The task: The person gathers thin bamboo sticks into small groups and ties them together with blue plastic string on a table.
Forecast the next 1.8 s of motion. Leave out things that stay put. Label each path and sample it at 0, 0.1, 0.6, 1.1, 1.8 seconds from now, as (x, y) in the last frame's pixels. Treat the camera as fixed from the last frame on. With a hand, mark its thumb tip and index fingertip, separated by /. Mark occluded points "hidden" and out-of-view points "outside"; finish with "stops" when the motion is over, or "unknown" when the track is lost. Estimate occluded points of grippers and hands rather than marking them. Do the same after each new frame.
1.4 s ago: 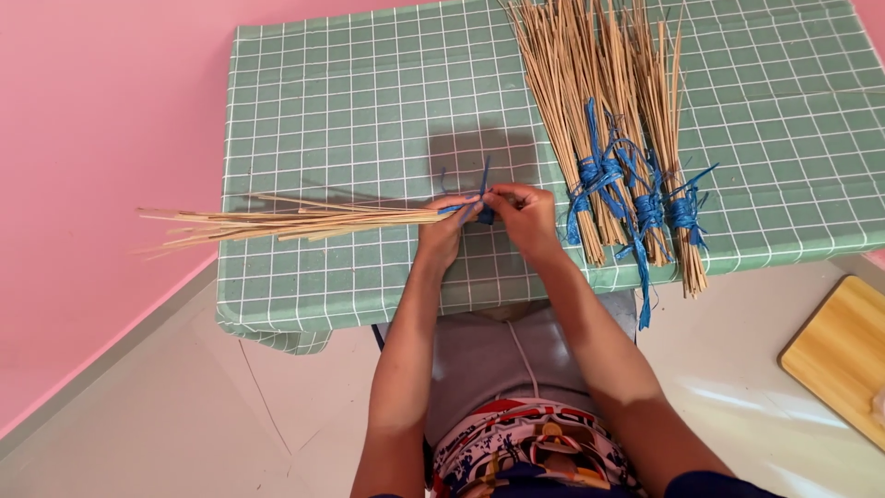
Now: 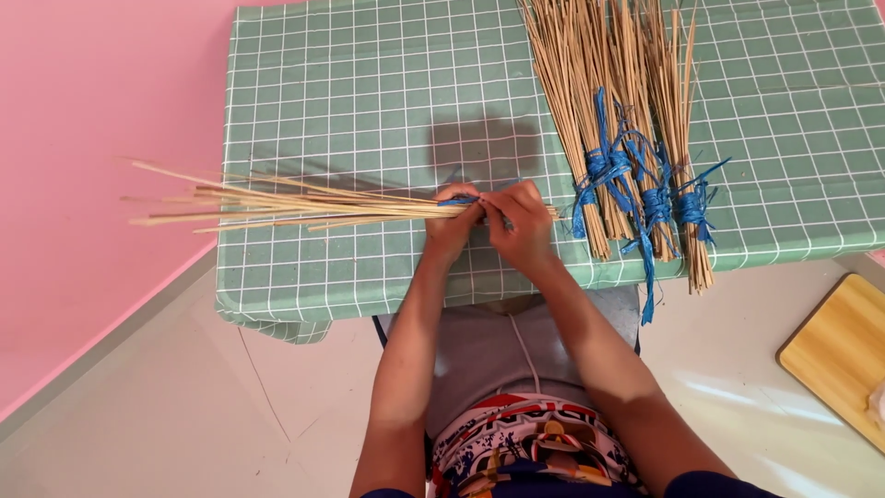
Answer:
bamboo stick bundle tied with blue string: (362, 208) (361, 201) (362, 209) (366, 210) (366, 180)
left hand: (482, 201)/(477, 195) (481, 200)/(475, 195) (479, 196)/(484, 189) (478, 192)/(480, 180) (463, 156)/(455, 146)
right hand: (487, 201)/(484, 193) (488, 199)/(484, 193) (485, 195)/(484, 187) (495, 199)/(501, 189) (504, 199)/(512, 180)

